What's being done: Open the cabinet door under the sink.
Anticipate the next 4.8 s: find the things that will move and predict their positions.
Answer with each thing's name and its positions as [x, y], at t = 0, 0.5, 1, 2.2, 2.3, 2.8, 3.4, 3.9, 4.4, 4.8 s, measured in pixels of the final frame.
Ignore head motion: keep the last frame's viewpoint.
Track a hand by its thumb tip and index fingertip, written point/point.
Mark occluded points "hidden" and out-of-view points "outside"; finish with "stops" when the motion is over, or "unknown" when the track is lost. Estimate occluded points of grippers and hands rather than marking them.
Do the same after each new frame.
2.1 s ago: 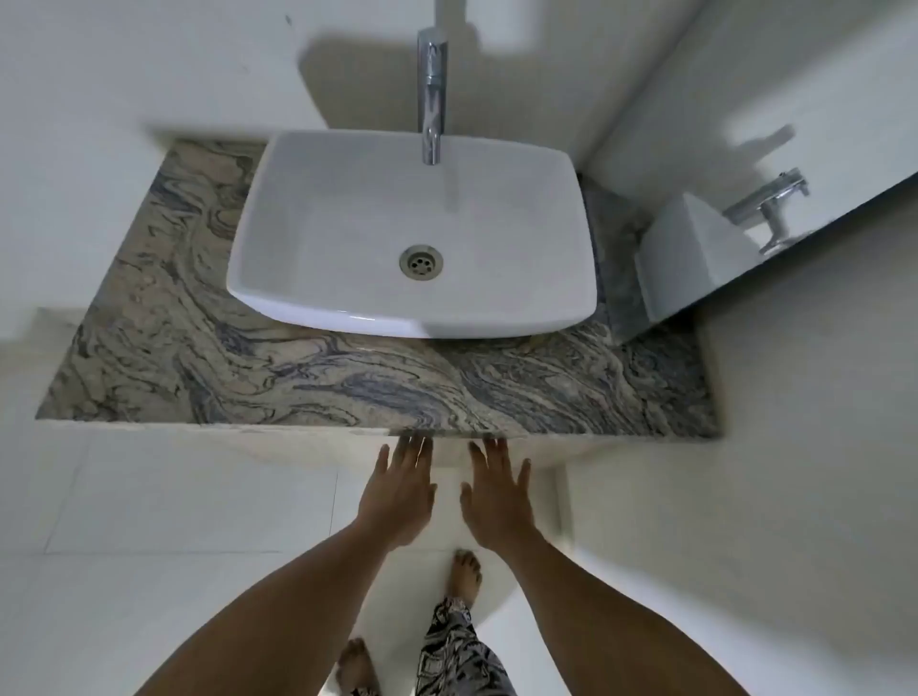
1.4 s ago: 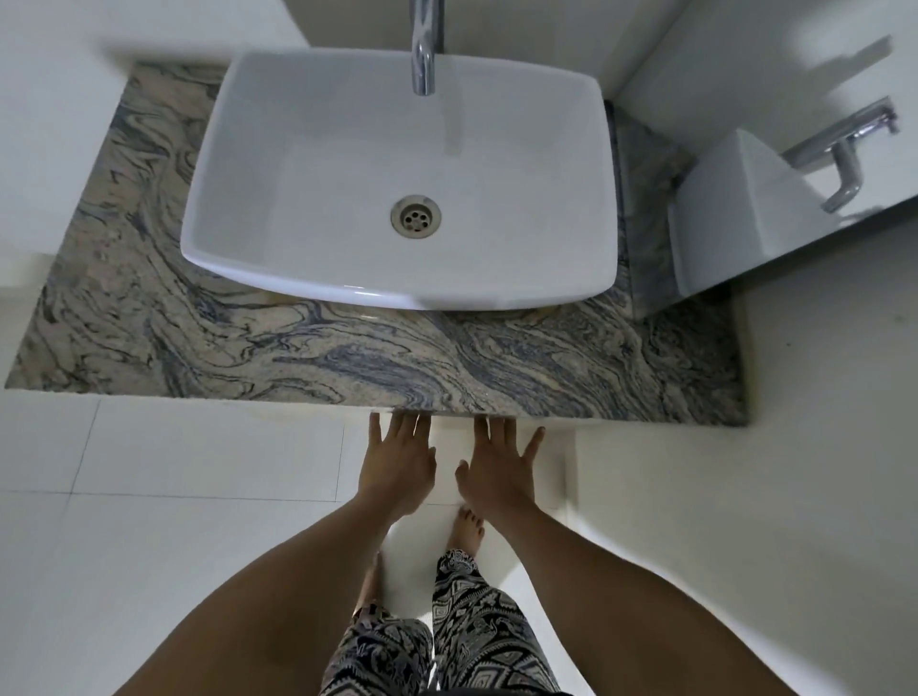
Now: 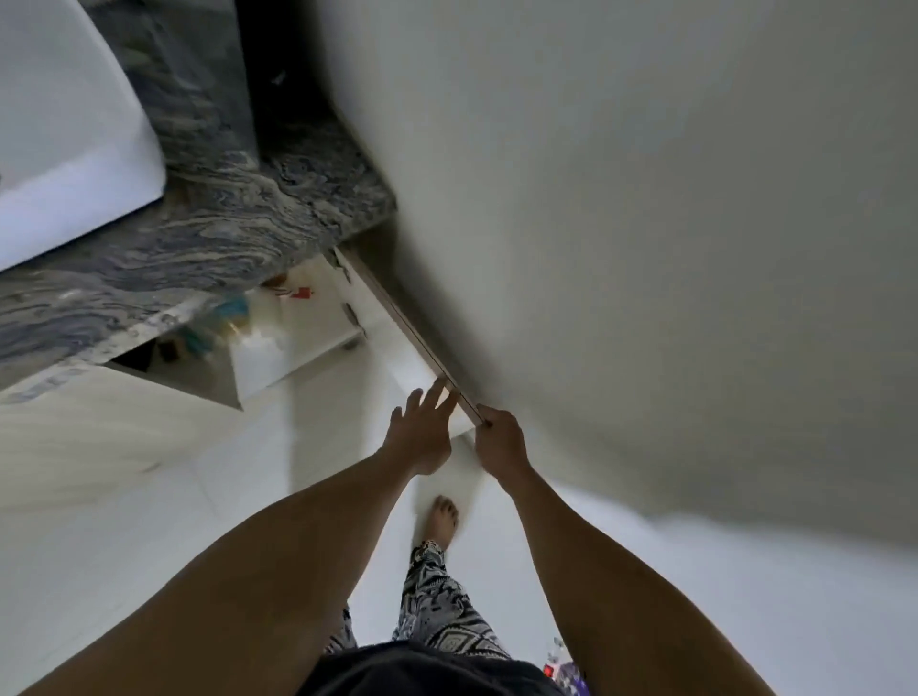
light wooden cabinet door: [409, 344] [414, 341] [379, 331] stops
light wooden cabinet door: [100, 438] [100, 438] [100, 438] [56, 476] [50, 494] outside outside outside outside outside
left hand: [437, 434]/[454, 384] [416, 406]/[408, 361] [129, 451]/[75, 423] [31, 520]/[10, 463] [48, 538]/[26, 484] [94, 615]/[35, 583] outside outside outside [67, 593]/[23, 564]
right hand: [485, 431]/[467, 417] [483, 390]/[474, 371] [237, 380]/[229, 353] [104, 460]/[105, 448] [110, 483]/[117, 487] [96, 560]/[69, 569] outside outside outside [172, 480]/[156, 441]

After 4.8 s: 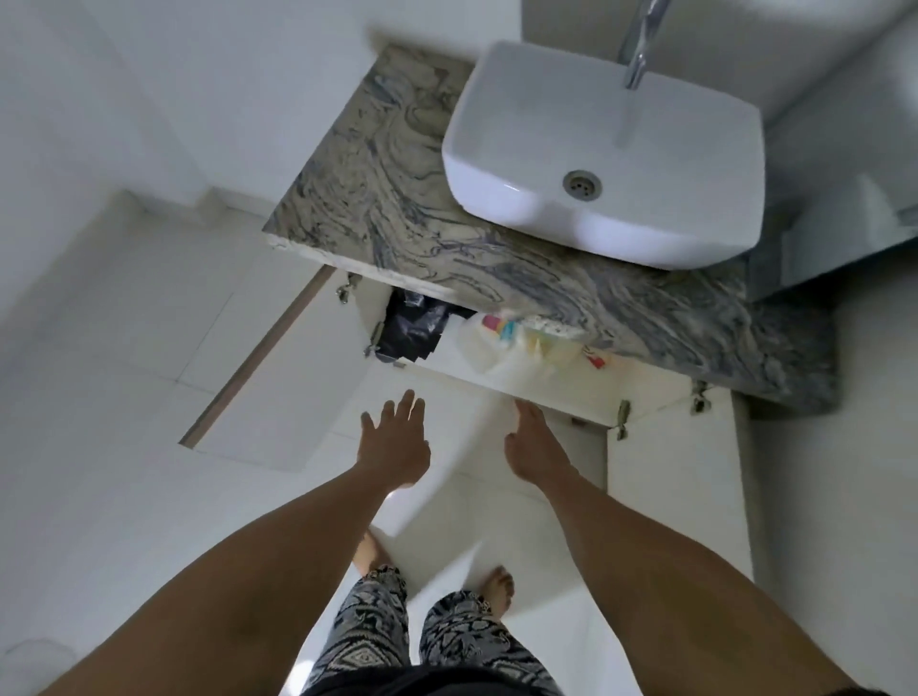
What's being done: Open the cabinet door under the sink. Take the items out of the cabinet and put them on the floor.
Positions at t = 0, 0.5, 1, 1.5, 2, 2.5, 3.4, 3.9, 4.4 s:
red and white toothpaste tube: [594, 360] [594, 360] [594, 360] [594, 360] [594, 360] [594, 360] [573, 380] [532, 435] [487, 452]
orange toothbrush: hidden hidden [606, 353] [606, 353] [606, 353] [606, 353] [595, 381] [564, 419] [507, 447]
left hand: [421, 437]/[415, 396] [496, 410]/[492, 373] [488, 394]/[487, 368] [493, 364]/[493, 343] [555, 385]/[554, 368] [585, 374]/[597, 355] [568, 392]/[572, 378] [528, 443]/[530, 430] [486, 452]/[485, 448]
right hand: [512, 433]/[518, 398] [572, 410]/[577, 379] [543, 395]/[550, 373] [553, 375]/[559, 357] [586, 381]/[593, 368] [603, 377]/[611, 363] [593, 398]/[595, 394] [549, 436]/[550, 437] [502, 469]/[505, 465]

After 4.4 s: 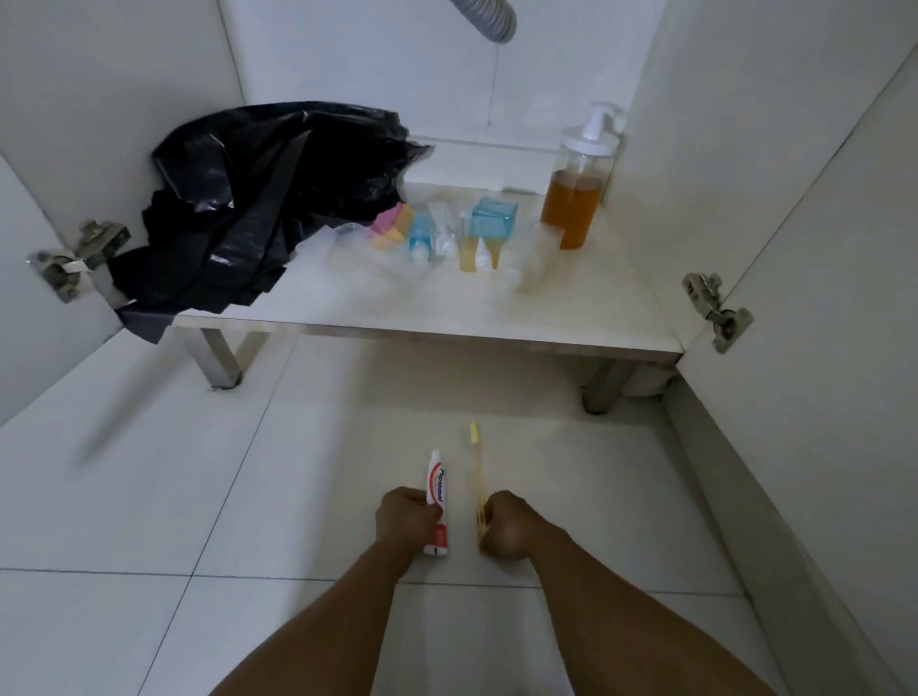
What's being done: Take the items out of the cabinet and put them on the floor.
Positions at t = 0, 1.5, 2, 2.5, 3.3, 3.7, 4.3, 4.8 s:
orange toothbrush: [479, 485] [476, 505] stops
clear plastic container: [376, 258] [382, 273] [385, 235] [531, 410] [578, 491] stops
left hand: [436, 508]/[432, 501] [364, 282]/[344, 297] [352, 296]/[351, 279] [489, 430]/[482, 434] [542, 488]/[535, 493] [526, 427]/[509, 414] [420, 246]/[402, 246] [386, 252]/[363, 219]
right hand: [484, 540]/[488, 530] [426, 286]/[431, 265] [424, 258]/[433, 243] [571, 461]/[569, 447] [624, 490]/[624, 488] [597, 410]/[589, 407] [534, 206]/[525, 190] [424, 259]/[423, 232]

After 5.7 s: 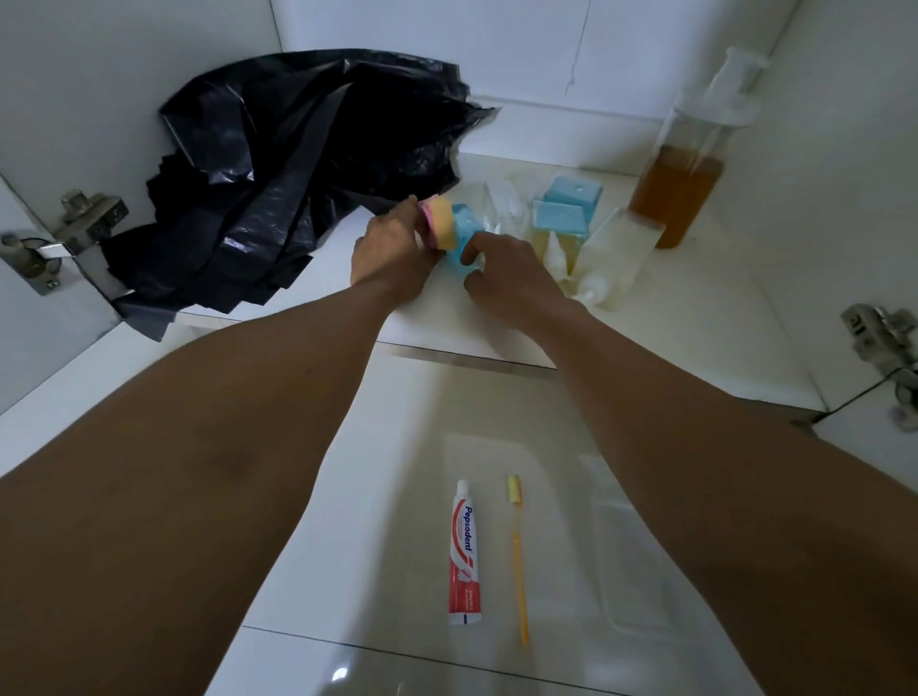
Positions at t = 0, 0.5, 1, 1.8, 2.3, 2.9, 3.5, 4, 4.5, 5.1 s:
pink and yellow sponge: [438, 222] [453, 238] [511, 436] [546, 539] [564, 557] stops
small blue pump bottle: [465, 238] [490, 260] [567, 476] stops
yellow pump bottle: [556, 247] [556, 247] [556, 247] [556, 247] [556, 247] [556, 247] [556, 247] [562, 276] [540, 260] [447, 459]
cream white pump bottle: [615, 258] [615, 258] [615, 258] [615, 258] [615, 258] [615, 258] [615, 258] [597, 299] [654, 266] [537, 471]
left hand: [441, 246]/[422, 213] [473, 277]/[436, 223] [559, 426]/[488, 424] [574, 533]/[520, 510] [565, 560]/[533, 509] [582, 329]/[536, 308] [536, 291]/[568, 242] [554, 293]/[564, 265] [568, 208]/[536, 180] [491, 414]/[429, 391]
right hand: [480, 270]/[463, 256] [516, 228]/[497, 225] [606, 426]/[606, 428] [589, 469]/[595, 474] [591, 461]/[585, 437] [684, 258]/[684, 250] [607, 313]/[590, 233] [620, 307]/[604, 246] [618, 329]/[668, 230] [525, 492]/[548, 428]

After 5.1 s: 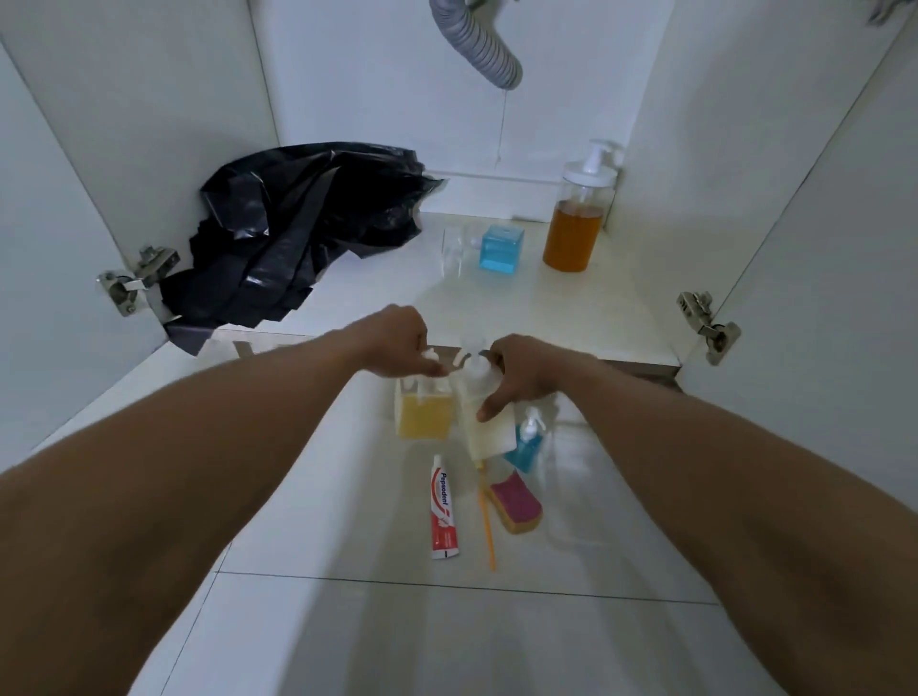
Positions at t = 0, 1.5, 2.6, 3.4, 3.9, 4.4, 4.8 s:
yellow pump bottle: [423, 406] [426, 446] stops
cream white pump bottle: [485, 409] [469, 420] stops
small clear pump bottle: [455, 250] [455, 250] [455, 250] [459, 250] [460, 302] [463, 381] [461, 505]
square blue pump bottle: [501, 250] [501, 250] [501, 250] [504, 267] [534, 289] [534, 430] [514, 523]
left hand: [450, 370]/[408, 360] [439, 409]/[420, 398] [474, 277]/[445, 254] [463, 281]/[459, 261] [469, 266]/[445, 247] [494, 343]/[466, 340] [483, 473]/[461, 467]
right hand: [476, 420]/[490, 382] [470, 416]/[495, 382] [503, 275]/[520, 239] [488, 275]/[522, 233] [524, 299]/[546, 267] [547, 436]/[539, 399] [524, 546]/[534, 501]

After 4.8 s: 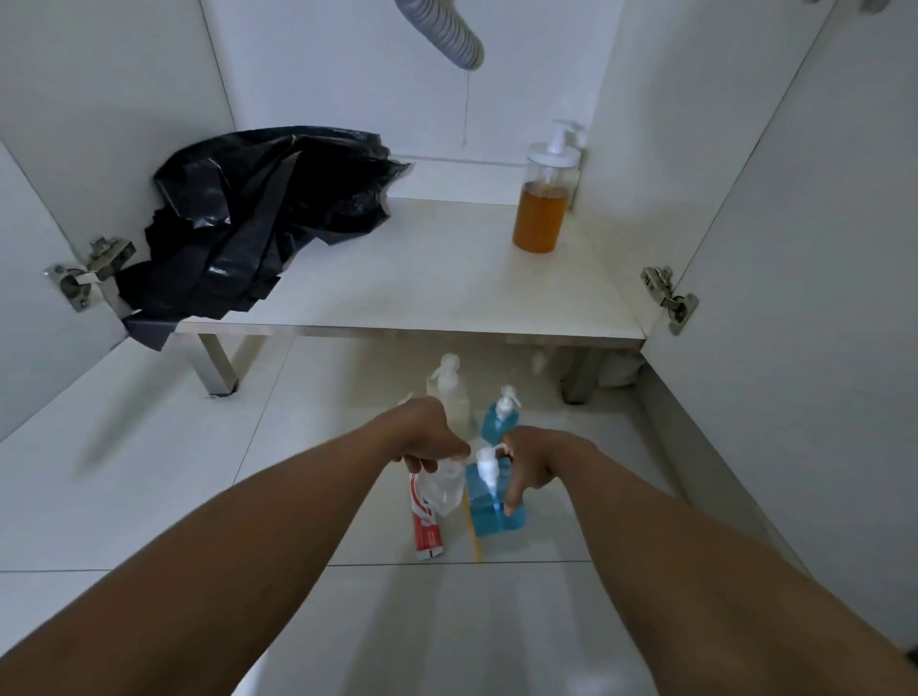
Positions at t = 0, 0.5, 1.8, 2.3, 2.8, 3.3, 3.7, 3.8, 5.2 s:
small clear pump bottle: [442, 484] [445, 468] [484, 485] [496, 462] stops
square blue pump bottle: [493, 497] [457, 524] [510, 541] [498, 512] stops
tall amber soap dispenser: [545, 199] [545, 199] [545, 199] [545, 199] [545, 199] [545, 199] [545, 199] [545, 199] [568, 295]
left hand: [461, 450]/[440, 447] [447, 441]/[428, 439] [499, 450]/[477, 466] [510, 435]/[490, 451] [537, 324]/[514, 333] [531, 286]/[506, 265] [546, 259]/[506, 221] [546, 257]/[506, 217] [567, 342]/[533, 296]
right hand: [504, 518]/[512, 475] [465, 551]/[461, 490] [524, 558]/[511, 501] [509, 543]/[511, 474] [566, 372]/[561, 341] [550, 273]/[561, 264] [561, 222]/[576, 225] [556, 218]/[572, 214] [553, 307]/[564, 295]

